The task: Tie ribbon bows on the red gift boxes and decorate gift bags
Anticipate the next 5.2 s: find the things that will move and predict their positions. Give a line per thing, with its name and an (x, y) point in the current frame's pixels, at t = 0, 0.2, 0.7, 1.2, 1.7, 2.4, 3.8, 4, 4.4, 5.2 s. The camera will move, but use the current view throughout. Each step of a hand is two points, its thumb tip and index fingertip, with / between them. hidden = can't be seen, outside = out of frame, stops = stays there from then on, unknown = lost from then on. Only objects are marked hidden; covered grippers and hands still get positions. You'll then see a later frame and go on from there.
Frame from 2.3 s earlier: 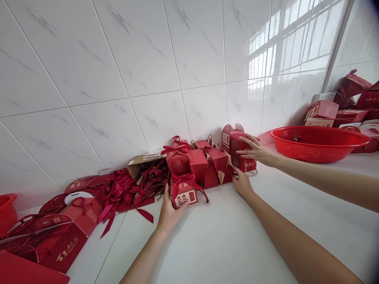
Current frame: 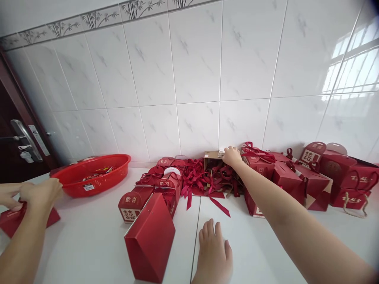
plain red wedge-shaped gift bag: (150, 237) (150, 237) (150, 237) (150, 237) (159, 236) (270, 205) (270, 243) (271, 244) (242, 217) (263, 225)
white folded card with wedding couple illustration: (223, 152) (223, 148) (220, 209) (225, 211) (258, 200) (299, 171) (293, 162) (274, 169) (267, 190) (266, 203)
right hand: (222, 152)/(224, 148) (222, 145)/(224, 142) (229, 207)/(232, 212) (240, 204)/(238, 211) (276, 186)/(269, 188) (298, 174)/(295, 178) (304, 163)/(300, 154) (287, 167)/(282, 159) (279, 211)/(263, 183) (275, 182)/(277, 171)

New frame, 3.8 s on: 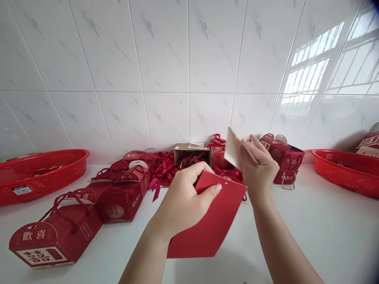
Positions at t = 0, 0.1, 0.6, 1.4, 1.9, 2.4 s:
plain red wedge-shaped gift bag: (206, 219) (207, 219) (190, 201) (203, 205) stops
white folded card with wedding couple illustration: (235, 149) (222, 156) (209, 174) (203, 184) (204, 185) (207, 184)
left hand: (219, 182)/(215, 188) (219, 179)/(212, 184) (187, 157)/(188, 159) (205, 161)/(196, 164) (207, 162)/(197, 161) (210, 163)/(198, 161)
right hand: (241, 149)/(240, 142) (231, 153)/(228, 147) (216, 190)/(205, 168) (212, 165)/(216, 156) (214, 167)/(219, 157) (217, 167)/(221, 155)

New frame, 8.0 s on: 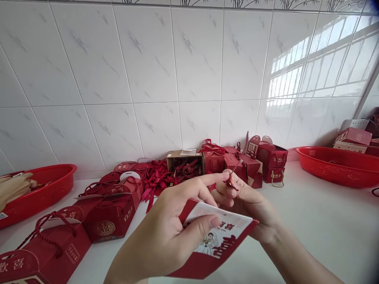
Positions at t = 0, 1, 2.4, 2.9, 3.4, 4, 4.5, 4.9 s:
plain red wedge-shaped gift bag: (212, 241) (205, 239) (221, 221) (226, 217) (216, 217) (218, 211) (226, 206) (228, 194)
white folded card with wedding couple illustration: (217, 230) (216, 227) (222, 201) (217, 202) (212, 212) (218, 204) (226, 198) (225, 192)
dark red ribbon: (233, 178) (234, 176) (255, 177) (193, 173) (200, 187) (202, 199) (206, 201) (212, 208)
left hand: (215, 214)/(216, 214) (221, 209)/(213, 211) (211, 180)/(218, 175) (181, 177)/(196, 171) (193, 175)/(198, 171) (204, 186)/(207, 185) (207, 195)/(214, 193) (211, 201)/(224, 202)
right hand: (229, 182)/(231, 184) (235, 173)/(232, 170) (224, 175)/(233, 173) (211, 181)/(218, 180) (211, 198)/(224, 196) (226, 205)/(234, 205) stops

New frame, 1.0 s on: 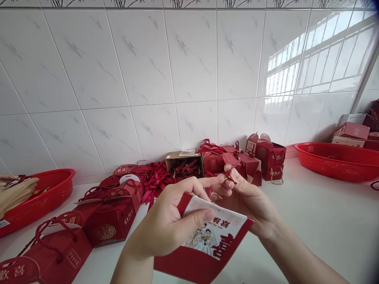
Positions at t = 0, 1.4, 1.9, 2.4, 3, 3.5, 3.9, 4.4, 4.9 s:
plain red wedge-shaped gift bag: (200, 241) (217, 222) (223, 217) (211, 217) (212, 212) (220, 207) (221, 194) (220, 186) (222, 187)
white folded card with wedding couple illustration: (211, 228) (217, 201) (214, 202) (207, 213) (212, 205) (220, 199) (219, 193) (220, 187) (222, 188)
dark red ribbon: (229, 177) (250, 176) (189, 175) (195, 188) (196, 201) (199, 203) (206, 210) (211, 229) (213, 221)
left hand: (215, 210)/(207, 212) (205, 181)/(212, 175) (176, 179)/(191, 172) (188, 177)/(194, 173) (198, 187)/(201, 187) (201, 197)/(206, 194) (205, 202)/(216, 203) (209, 220)/(224, 223) (203, 215)/(222, 205)
right hand: (229, 173)/(227, 170) (219, 175)/(228, 173) (207, 182)/(215, 181) (207, 199)/(219, 197) (219, 206)/(227, 206) (220, 204)/(227, 205) (219, 204)/(227, 204) (229, 208)/(236, 219) (231, 209)/(238, 218)

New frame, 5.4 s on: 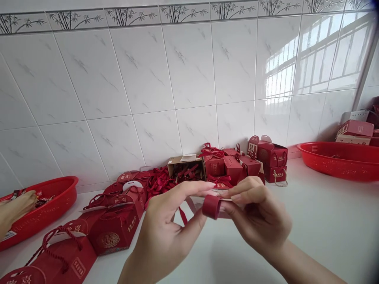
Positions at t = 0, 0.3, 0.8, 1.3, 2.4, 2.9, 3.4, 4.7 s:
plain red wedge-shaped gift bag: (218, 204) (216, 225) (214, 225) (211, 227) (212, 232) (216, 234) (220, 241) (218, 217)
white folded card with wedding couple illustration: (220, 199) (215, 217) (214, 215) (211, 216) (214, 219) (215, 219) (216, 225) (221, 197)
dark red ribbon: (211, 207) (206, 191) (207, 188) (208, 187) (207, 188) (209, 187) (205, 191) (220, 167)
left hand: (202, 209)/(213, 189) (201, 197)/(208, 182) (203, 194)/(207, 183) (204, 194)/(204, 183) (202, 196)/(203, 186) (206, 195)/(206, 185) (203, 199)/(202, 172) (208, 179)/(212, 180)
right hand: (222, 199)/(235, 207) (211, 202)/(231, 205) (210, 202)/(228, 202) (212, 199)/(222, 197) (209, 210)/(214, 200) (208, 209)/(227, 211) (208, 210)/(221, 210) (234, 170)/(233, 175)

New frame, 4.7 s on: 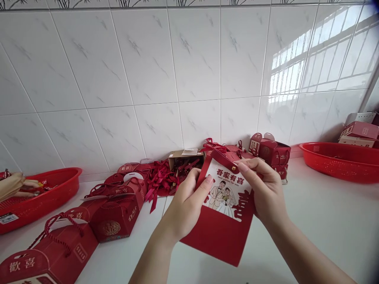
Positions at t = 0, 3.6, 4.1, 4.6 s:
right hand: (240, 164)/(238, 169) (263, 160)/(263, 159) (259, 166)/(260, 165) (258, 166)/(258, 165)

